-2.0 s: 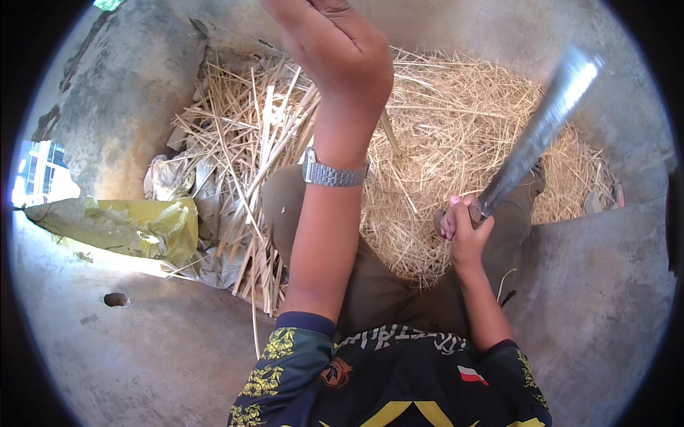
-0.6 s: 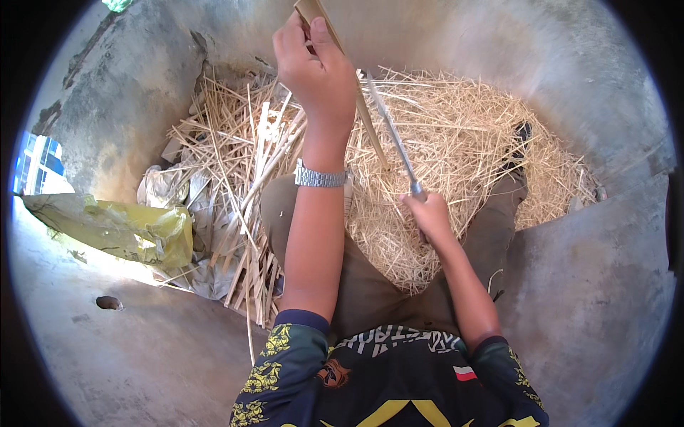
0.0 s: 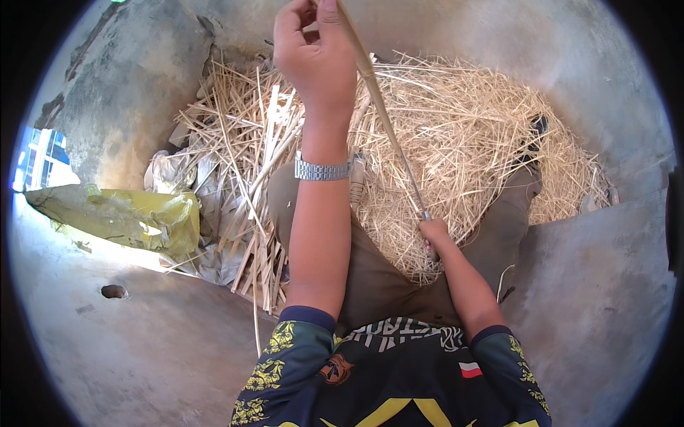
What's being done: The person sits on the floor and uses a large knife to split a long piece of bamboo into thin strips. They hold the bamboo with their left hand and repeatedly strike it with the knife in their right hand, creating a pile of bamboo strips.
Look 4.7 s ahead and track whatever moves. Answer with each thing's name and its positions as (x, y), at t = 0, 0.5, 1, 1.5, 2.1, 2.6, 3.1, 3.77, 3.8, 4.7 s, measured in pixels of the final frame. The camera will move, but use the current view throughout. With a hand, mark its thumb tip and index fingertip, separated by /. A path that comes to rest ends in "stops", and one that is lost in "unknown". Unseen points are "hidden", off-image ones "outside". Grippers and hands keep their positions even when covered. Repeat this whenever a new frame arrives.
large machete knife: (416, 194) (458, 142) (458, 128) (418, 165) (413, 184) (498, 167) (461, 130) (423, 170) (427, 160) (447, 142)
long bamboo strip: (370, 80) (365, 78) (364, 71) (389, 83) (380, 79) (372, 76) (357, 75) (353, 69) (354, 71) (364, 75)
left hand: (330, 1)/outside (328, 1)/outside (334, 6)/(312, 5) (372, 6)/(359, 3) (359, 6)/(348, 8) (351, 8)/(337, 2) (338, 9)/(327, 7) (325, 10)/(314, 9) (325, 10)/(314, 8) (327, 8)/outside
right hand: (420, 225)/(422, 230) (418, 195)/(421, 208) (427, 192)/(431, 206) (423, 206)/(430, 215) (417, 218)/(421, 226) (431, 188)/(431, 202) (439, 182)/(441, 192) (421, 206)/(425, 212) (423, 200)/(427, 207) (428, 182)/(431, 191)

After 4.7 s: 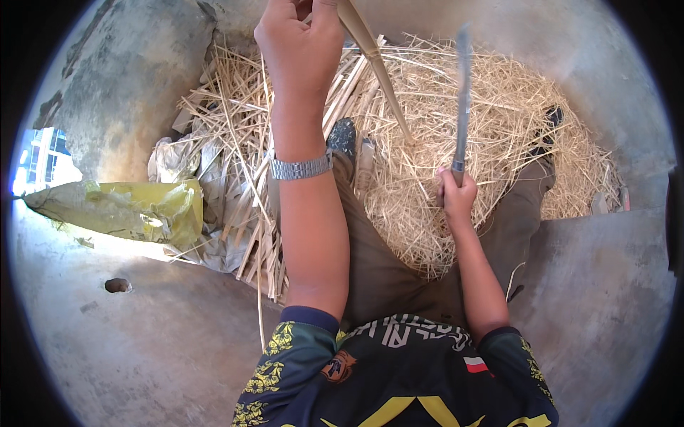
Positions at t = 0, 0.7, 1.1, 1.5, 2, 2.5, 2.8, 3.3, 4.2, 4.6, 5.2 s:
large machete knife: (461, 128) (439, 139) (416, 182) (457, 130) (423, 182) (421, 178) (428, 173) (418, 190) (435, 115) (419, 149) (424, 149)
long bamboo strip: (373, 56) (363, 55) (368, 51) (362, 58) (363, 49) (375, 52) (364, 52) (371, 53) (364, 54) (360, 49) (360, 50)
left hand: outside outside outside outside outside outside outside/(317, 0) outside outside/(314, 2) outside outside/(318, 3)
right hand: (440, 170)/(443, 179) (428, 184)/(430, 194) (420, 204)/(421, 208) (431, 171)/(433, 186) (411, 202)/(412, 206) (422, 202)/(422, 208) (415, 193)/(426, 197) (416, 210)/(418, 217) (413, 175)/(419, 193) (421, 192)/(428, 203) (427, 191)/(433, 199)

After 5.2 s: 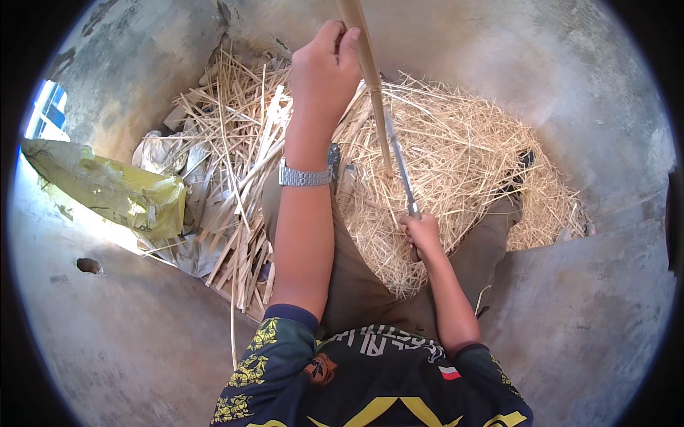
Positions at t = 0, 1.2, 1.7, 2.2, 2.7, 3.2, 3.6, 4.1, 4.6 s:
large machete knife: (405, 179) (404, 187) (400, 204) (408, 188) (421, 161) (414, 192) (415, 168) (422, 153) (448, 154)
long bamboo strip: (374, 83) (387, 88) (400, 88) (403, 97) (397, 102) (396, 94) (422, 109) (413, 102) (406, 96)
left hand: (357, 33)/(349, 36) (370, 35)/(363, 33) (391, 35)/(380, 31) (397, 32)/(390, 29) (392, 27)/(384, 25) (382, 28)/(379, 25) (428, 42)/(419, 23) (410, 32)/(405, 30) (401, 30)/(398, 27)
right hand: (403, 218)/(408, 226) (402, 219)/(406, 226) (394, 231)/(395, 235) (397, 216)/(399, 223) (404, 204)/(407, 216) (403, 222)/(406, 227) (401, 207)/(405, 219) (400, 201)/(407, 213) (413, 202)/(419, 220)

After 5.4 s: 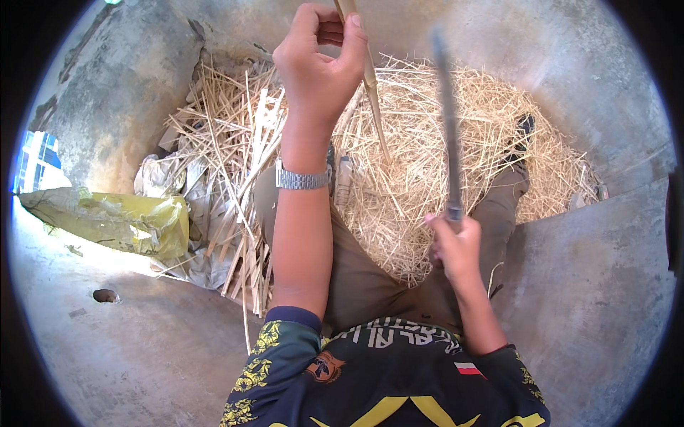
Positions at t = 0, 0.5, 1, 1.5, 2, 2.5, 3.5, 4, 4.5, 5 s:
large machete knife: (452, 155) (422, 164) (423, 169) (419, 183) (429, 168) (418, 176) (419, 154) (405, 152) (419, 162) (419, 168)
long bamboo strip: (370, 81) (378, 80) (382, 82) (380, 87) (387, 86) (372, 82) (375, 78) (369, 77) (381, 85) (390, 83)
left hand: (364, 19)/(350, 19) (373, 18)/(359, 16) (375, 17)/(365, 8) (371, 21)/(368, 10) (379, 20)/(377, 15) (358, 12)/(352, 6) (360, 8)/(356, 5) (361, 12)/(356, 7) (363, 23)/(364, 11) (380, 21)/(378, 10)
right hand: (431, 217)/(439, 231) (419, 227)/(428, 241) (418, 229)/(431, 240) (412, 247)/(422, 257) (420, 242)/(432, 253) (413, 239)/(422, 250) (420, 225)/(433, 236) (401, 219)/(415, 227) (419, 232)/(429, 240) (420, 233)/(427, 242)

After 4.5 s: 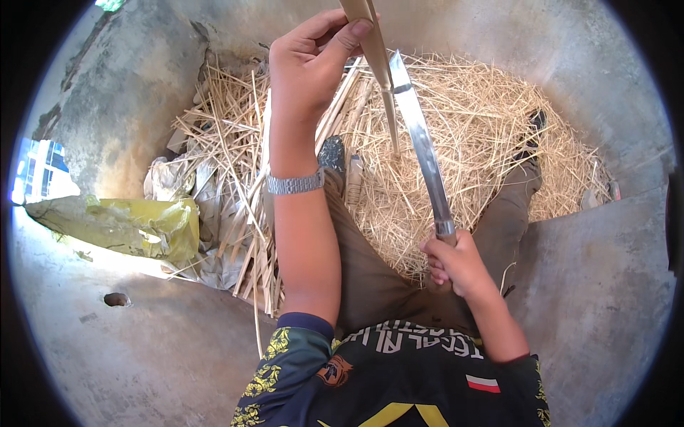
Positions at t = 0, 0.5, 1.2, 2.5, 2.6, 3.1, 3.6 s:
large machete knife: (427, 162) (428, 168) (476, 169) (523, 138) (410, 158) (480, 147) (484, 153)
left hand: (363, 22)/(363, 9) (381, 19)/(378, 7) (391, 23)/(385, 13) (376, 13)/(369, 8) (375, 13)/(364, 9) (383, 16)/(367, 11) (370, 15)/(359, 15)
right hand: (428, 234)/(439, 242) (429, 235)/(437, 244) (447, 249)/(457, 256) (432, 202)/(436, 214) (414, 216)/(422, 225) (427, 219)/(432, 239) (424, 220)/(433, 233)

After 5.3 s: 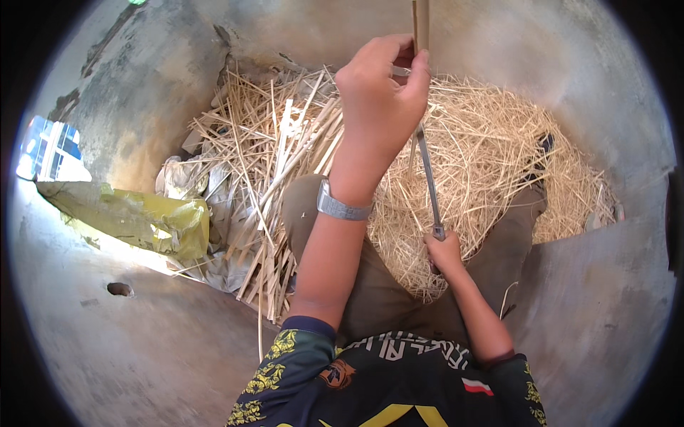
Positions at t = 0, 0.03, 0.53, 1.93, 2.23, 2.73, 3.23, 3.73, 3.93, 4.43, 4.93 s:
large machete knife: (430, 181) (430, 184) (530, 179) (512, 147) (420, 204) (472, 122) (421, 205) (455, 151) (421, 212) stops
long bamboo strip: (420, 101) (421, 105) (409, 114) (407, 107) (416, 102) (409, 99) (406, 98) (404, 100) (411, 99) (413, 121) (407, 122)
left hand: (428, 54)/(418, 41) (428, 55)/(417, 42) (407, 43)/(397, 33) (408, 44)/(398, 34) (412, 54)/(405, 44) (407, 48)/(399, 39) (409, 57)/(400, 49) (402, 53)/(396, 46) (410, 52)/(403, 41) (434, 58)/(430, 47) (375, 28)/(407, 67)
right hand: (425, 234)/(430, 244) (423, 235)/(428, 245) (440, 204)/(445, 217) (444, 188)/(449, 208) (422, 238)/(424, 242) (441, 163)/(442, 175) (412, 234)/(423, 236) (426, 192)/(430, 210) (421, 233)/(423, 238) (424, 233)/(426, 236) (413, 227)/(424, 232)

